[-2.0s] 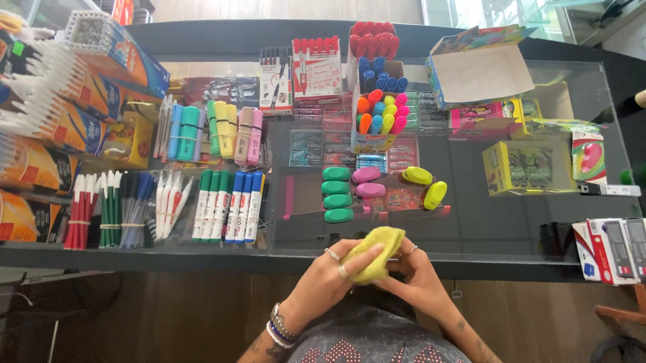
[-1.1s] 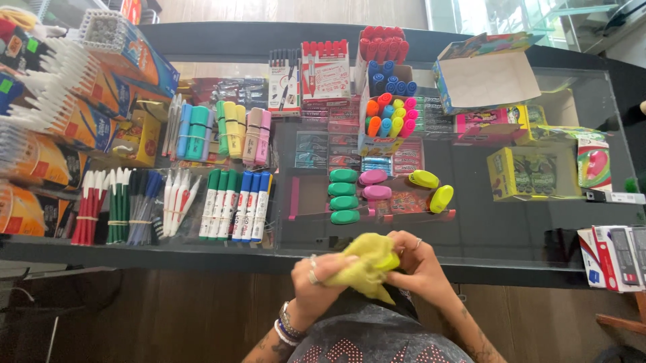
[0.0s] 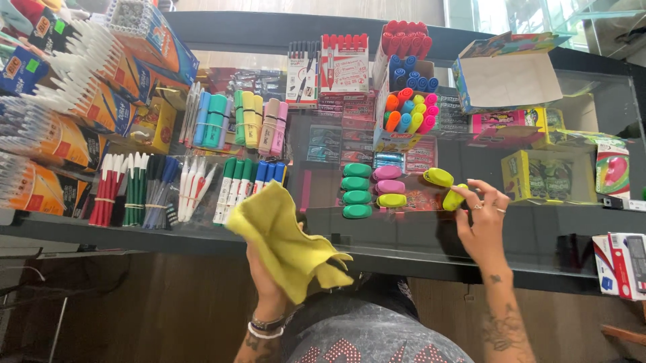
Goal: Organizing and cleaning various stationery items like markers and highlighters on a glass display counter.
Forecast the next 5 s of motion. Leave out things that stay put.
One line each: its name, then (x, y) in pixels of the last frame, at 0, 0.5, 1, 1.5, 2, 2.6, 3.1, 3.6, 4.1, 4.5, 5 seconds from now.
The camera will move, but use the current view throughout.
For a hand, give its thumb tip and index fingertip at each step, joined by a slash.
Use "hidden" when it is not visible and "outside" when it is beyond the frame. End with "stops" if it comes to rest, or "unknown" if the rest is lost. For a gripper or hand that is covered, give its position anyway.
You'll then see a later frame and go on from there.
yellow cleaning cloth: (285, 242) (302, 231) (398, 250) (433, 255) (418, 264) (351, 250) (336, 250) (352, 229) (426, 277) (401, 267) (406, 268)
yellow highlighter: (454, 198) (454, 212) (416, 255) (432, 252) (448, 249) (441, 213) (434, 209) stops
yellow highlighter: (438, 176) (438, 176) (438, 176) (438, 176) (438, 176) (438, 176) (435, 182) (445, 209) hidden hidden hidden
left hand: (252, 232)/(274, 213) (267, 236)/(287, 218) (399, 269)/(405, 240) (425, 279)/(429, 241) (403, 267)/(410, 260) (339, 252)/(333, 243) (304, 245)/(319, 241) (367, 247)/(366, 229) (436, 295)/(429, 266) (408, 278)/(396, 267) (411, 274)/(406, 262)
right hand: (465, 211)/(453, 190) (444, 222)/(455, 206) (413, 270)/(415, 258) (423, 265)/(416, 260) (428, 265)/(427, 252) (426, 220)/(436, 208) (437, 196)/(445, 178) (442, 226)/(447, 211) (401, 273)/(393, 250) (390, 278)/(374, 265) (395, 286)/(403, 279)

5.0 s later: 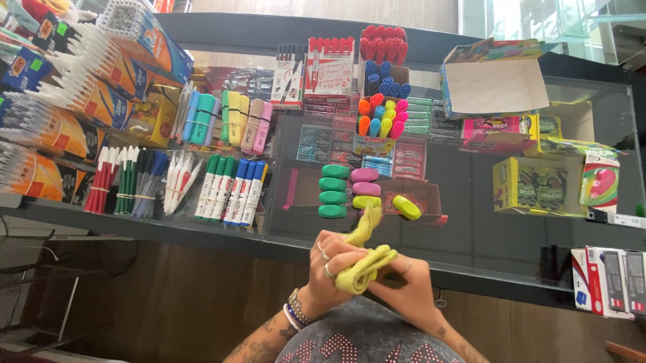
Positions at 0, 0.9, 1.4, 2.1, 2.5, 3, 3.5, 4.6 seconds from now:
yellow cleaning cloth: (363, 263) (366, 260) (380, 264) (345, 263) (299, 240) (303, 240) (307, 245) (297, 248)
yellow highlighter: (407, 207) (407, 207) (407, 207) (407, 207) (407, 207) (405, 209) (402, 221) (365, 236)
yellow highlighter: hidden hidden hidden (434, 179) (407, 186) (404, 190) (403, 191) (362, 221)
left hand: (368, 268)/(364, 257) (364, 293)/(377, 253) (364, 295)/(385, 249) (323, 283)/(346, 247) (276, 259)/(291, 260) (274, 252)/(289, 270) (280, 254)/(292, 273) (271, 261)/(291, 273)
right hand: (361, 281)/(370, 275) (369, 272)/(373, 266) (374, 275)/(380, 264) (433, 194)/(436, 183) (412, 197)/(416, 185) (401, 230)/(407, 183) (413, 235)/(402, 216) (366, 246)/(363, 219)

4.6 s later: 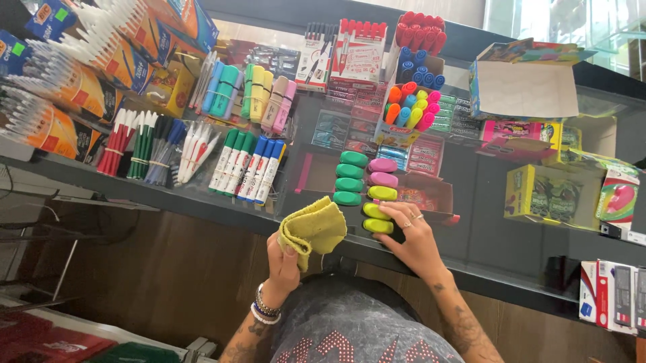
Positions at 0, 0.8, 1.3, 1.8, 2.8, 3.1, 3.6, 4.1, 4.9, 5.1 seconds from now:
yellow cleaning cloth: (313, 229) (287, 225) (289, 234) (329, 233) (475, 237) (476, 238) (459, 253) (452, 232) (428, 272) (363, 269)
pink correction tape in green blister pack: (618, 196) (618, 196) (618, 196) (569, 179) (448, 289) (452, 289) (502, 229) (451, 278) (441, 226) (468, 200)
left hand: (287, 239)/(304, 253) (247, 224)/(267, 209) (245, 218)/(267, 200) (296, 209)/(319, 199) (454, 267)/(469, 205) (468, 285)/(471, 221) (441, 288)/(456, 244) (450, 267)/(468, 234) (422, 307)/(426, 302) (350, 291)/(355, 283)
right hand: (377, 236)/(378, 208) (482, 148)/(514, 121) (501, 136)/(549, 117) (547, 179)/(579, 187) (454, 264)/(443, 250) (466, 260)/(457, 240) (496, 248)/(489, 234) (450, 270)/(442, 242) (484, 237)/(421, 223) (481, 211)/(487, 206)

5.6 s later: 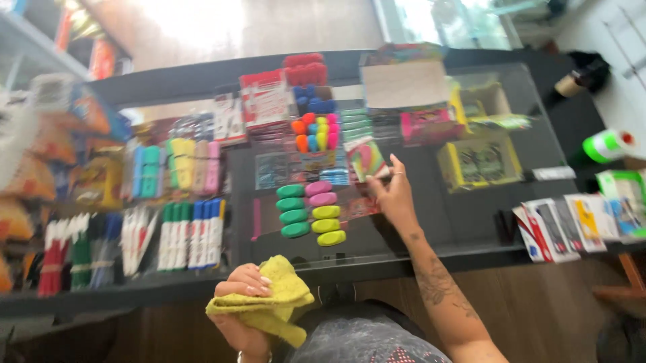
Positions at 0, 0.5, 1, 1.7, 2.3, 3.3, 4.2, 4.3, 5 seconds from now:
yellow cleaning cloth: (268, 300) (313, 285) (316, 290) (333, 276) (347, 257) (372, 285) (352, 296) (352, 296) (408, 281)
slim translucent case with black cap: (548, 173) (548, 173) (548, 173) (417, 198) (391, 227) (388, 242) (356, 199) (353, 188) (357, 182)
left hand: (218, 310)/(255, 298) (283, 273)/(316, 267) (292, 274)/(321, 269) (301, 245)/(334, 239) (316, 239)/(348, 239) (367, 252)/(374, 269) (343, 269)/(355, 267) (339, 270)/(352, 270) (387, 235)/(417, 241)
right hand: (371, 178)/(390, 158) (472, 172)/(517, 160) (466, 174)/(502, 161) (425, 224)/(425, 221) (404, 255)/(408, 241) (399, 255)/(391, 231) (358, 208)/(363, 196) (359, 204)/(365, 182) (581, 226)/(625, 231)

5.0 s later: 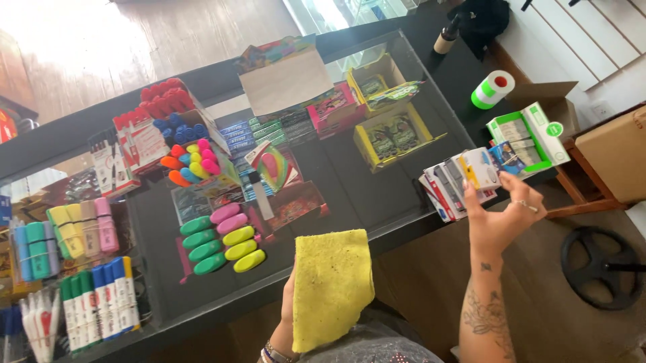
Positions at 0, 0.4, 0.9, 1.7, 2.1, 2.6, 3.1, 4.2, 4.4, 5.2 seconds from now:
yellow cleaning cloth: (331, 282) (348, 255) (382, 275) (314, 274) (314, 305) (330, 312) (333, 310) (341, 266) (371, 277) (353, 258)
small white and yellow staple box: (477, 170) (397, 227) (380, 252) (350, 231) (310, 193) (321, 151) stops
white and gray box with blue stapler picture: (457, 178) (457, 178) (457, 178) (457, 178) (457, 178) (457, 178) (457, 178) (405, 234) (382, 254) (350, 264)
left hand: (298, 244)/(334, 239) (333, 242)/(350, 227) (363, 247)/(384, 233) (269, 244)/(291, 247) (270, 265)/(289, 264) (296, 267)/(315, 267) (308, 269)/(327, 260) (358, 238)/(358, 224) (359, 235)/(377, 233) (335, 241)/(346, 228)
right hand: (467, 183)/(502, 177) (402, 249)/(432, 223) (377, 273)/(391, 251) (365, 244)/(364, 221) (326, 201)/(316, 177) (338, 160)/(330, 134) (350, 199)/(353, 167) (420, 251)/(439, 221) (376, 271)/(386, 237) (349, 262)/(337, 259)

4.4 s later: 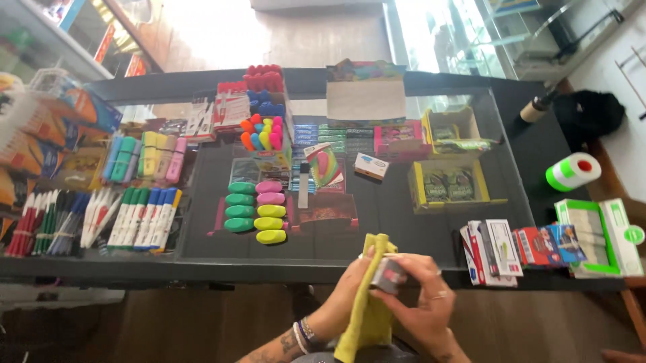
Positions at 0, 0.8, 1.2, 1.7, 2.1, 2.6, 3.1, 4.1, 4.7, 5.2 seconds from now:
yellow cleaning cloth: (369, 300) (361, 286) (354, 273) (353, 276) (333, 283) (316, 280) (331, 296) (288, 288) (302, 287) (340, 293)
white and gray box with blue stapler picture: (389, 275) (355, 274) (344, 284) (376, 282) (348, 283) (340, 265) (355, 258) (369, 215) (371, 185) (371, 185)
left hand: (375, 255)/(392, 261) (350, 261)/(366, 255) (348, 249)/(380, 242) (355, 268)/(360, 245) (321, 255)/(331, 257) (311, 250)/(350, 236) (342, 259)/(357, 255) (342, 269)/(349, 264) (362, 290)/(363, 284) (387, 309)/(386, 307)
right hand: (377, 292)/(399, 263) (355, 276)/(344, 265) (348, 290)/(348, 280) (362, 285)/(370, 269) (342, 291)/(352, 273) (358, 288)/(361, 266) (353, 285)/(381, 253) (383, 231)/(382, 206) (470, 260)/(485, 256) (490, 266)/(517, 267)

